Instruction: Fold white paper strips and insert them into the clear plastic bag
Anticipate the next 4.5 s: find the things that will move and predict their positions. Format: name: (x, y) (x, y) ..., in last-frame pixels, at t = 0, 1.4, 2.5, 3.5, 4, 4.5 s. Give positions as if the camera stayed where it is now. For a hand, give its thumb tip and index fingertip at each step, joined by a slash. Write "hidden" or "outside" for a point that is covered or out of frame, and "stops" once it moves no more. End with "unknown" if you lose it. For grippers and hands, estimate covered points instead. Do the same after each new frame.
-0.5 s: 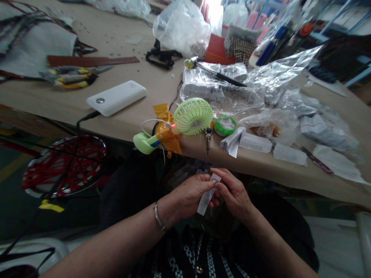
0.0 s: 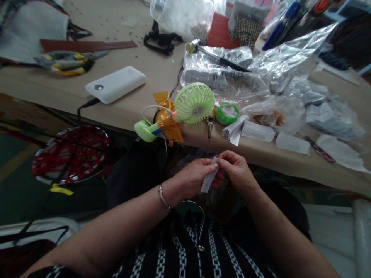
white paper label strips: (210, 176) (211, 176) (208, 152) (207, 147) (207, 146) hidden
left hand: (221, 167)/(222, 172) (219, 166)/(223, 169) (209, 154)/(212, 156) (205, 145)/(208, 151) (204, 146)/(207, 152) (197, 161)/(200, 165)
right hand: (218, 161)/(219, 164) (219, 177)/(221, 152) (211, 151)/(211, 155) (211, 146)/(211, 148) (211, 146)/(210, 149) (233, 138)/(228, 134)

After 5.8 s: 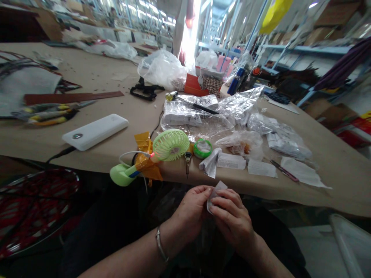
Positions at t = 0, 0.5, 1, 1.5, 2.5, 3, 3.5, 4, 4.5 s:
white paper label strips: (215, 195) (207, 190) (213, 199) (214, 204) (202, 218) (206, 212) (201, 213) stops
left hand: (216, 189)/(218, 193) (216, 190)/(217, 193) (214, 196)/(216, 199) (214, 203)/(214, 207) (208, 204)/(209, 206) (213, 201)/(216, 200) (210, 198)/(212, 200) (207, 201)/(206, 202) (209, 202)/(210, 201)
right hand: (219, 211)/(210, 208) (211, 205)/(205, 204) (207, 219)/(202, 223) (207, 218)/(203, 224) (224, 181)/(225, 169) (217, 210)/(211, 213) (207, 220)/(201, 223) (248, 185)/(253, 172) (225, 210)/(221, 209)

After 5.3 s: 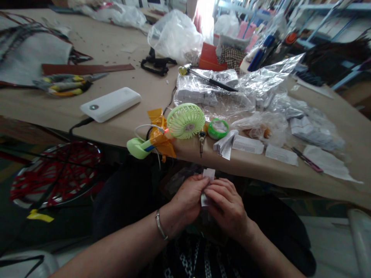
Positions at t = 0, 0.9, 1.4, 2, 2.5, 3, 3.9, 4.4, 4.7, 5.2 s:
white paper label strips: (207, 186) (212, 203) (211, 206) (205, 199) (203, 199) (200, 193) (200, 162) (200, 161) (200, 160) hidden
left hand: (214, 179)/(214, 181) (223, 195)/(223, 202) (224, 198)/(225, 203) (218, 192)/(216, 197) (217, 191)/(215, 196) (212, 183)/(211, 195) (197, 161)/(201, 165) (197, 159)/(201, 163) (196, 159)/(200, 164) (195, 173)/(201, 170)
right hand: (212, 201)/(206, 194) (219, 197)/(208, 181) (218, 198)/(210, 195) (213, 188)/(208, 176) (212, 186)/(209, 173) (208, 176)/(209, 180) (204, 161)/(203, 164) (203, 159)/(203, 162) (204, 159)/(203, 162) (230, 165)/(228, 158)

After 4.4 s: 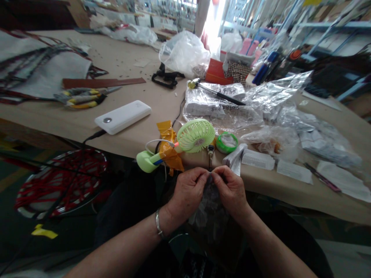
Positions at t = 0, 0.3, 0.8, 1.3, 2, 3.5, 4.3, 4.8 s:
white paper label strips: hidden hidden hidden (239, 175) (226, 205) (228, 209) (222, 208) (219, 210)
left hand: (207, 175)/(211, 179) (206, 174)/(210, 179) (204, 188)/(209, 185) (229, 190)/(234, 197) (235, 192)/(235, 195) (236, 198)/(235, 199) (232, 201)/(231, 200) (231, 201)/(228, 201)
right hand: (213, 174)/(213, 178) (214, 174)/(213, 177) (241, 181)/(239, 174) (245, 191)/(239, 186) (250, 178)/(248, 167) (283, 187)/(281, 179) (228, 223)/(222, 224) (226, 225)/(220, 224)

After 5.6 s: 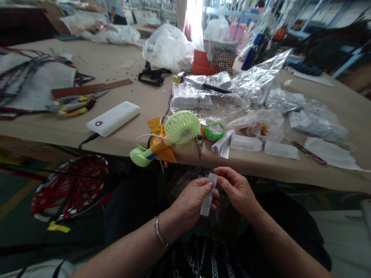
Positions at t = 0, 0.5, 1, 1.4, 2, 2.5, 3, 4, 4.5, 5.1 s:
white paper label strips: (209, 195) (203, 192) (200, 166) (200, 165) (200, 163) (197, 173) hidden hidden hidden hidden
white paper label strips: hidden hidden hidden hidden hidden hidden hidden (217, 173) (215, 186) (216, 187)
left hand: (216, 182)/(219, 187) (211, 180)/(214, 187) (199, 169)/(203, 170) (198, 165)/(202, 168) (197, 162)/(200, 167) (195, 172)/(198, 178) (192, 181)/(197, 180) (224, 171)/(224, 173) (221, 175)/(222, 178) (222, 175)/(225, 178)
right hand: (218, 179)/(215, 172) (209, 175)/(211, 179) (203, 166)/(203, 168) (203, 164)/(202, 166) (203, 161)/(202, 164) (211, 170)/(208, 168) (223, 136)/(221, 131) (229, 185)/(224, 177) (244, 162)/(241, 157) (222, 195)/(216, 197)

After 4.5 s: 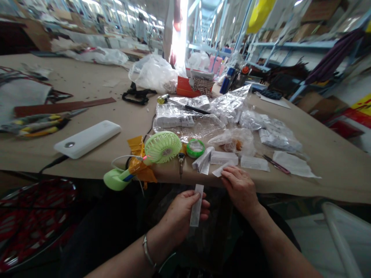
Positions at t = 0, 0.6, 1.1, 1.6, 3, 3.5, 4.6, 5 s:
white paper label strips: (197, 205) (197, 207) (199, 206) (198, 210) (194, 212) (197, 223) (183, 214) (181, 187)
left hand: (202, 194)/(204, 196) (203, 194)/(206, 196) (206, 198)/(207, 195) (204, 198)/(204, 199) (201, 199)/(204, 202) (207, 210)/(208, 218) (191, 200)/(194, 210) (180, 190)/(184, 192)
right hand: (224, 178)/(221, 174) (203, 215)/(197, 218) (206, 212)/(199, 210) (241, 179)/(243, 167) (204, 217)/(202, 203) (203, 213)/(197, 205) (189, 194)/(192, 198) (184, 187)/(184, 190)

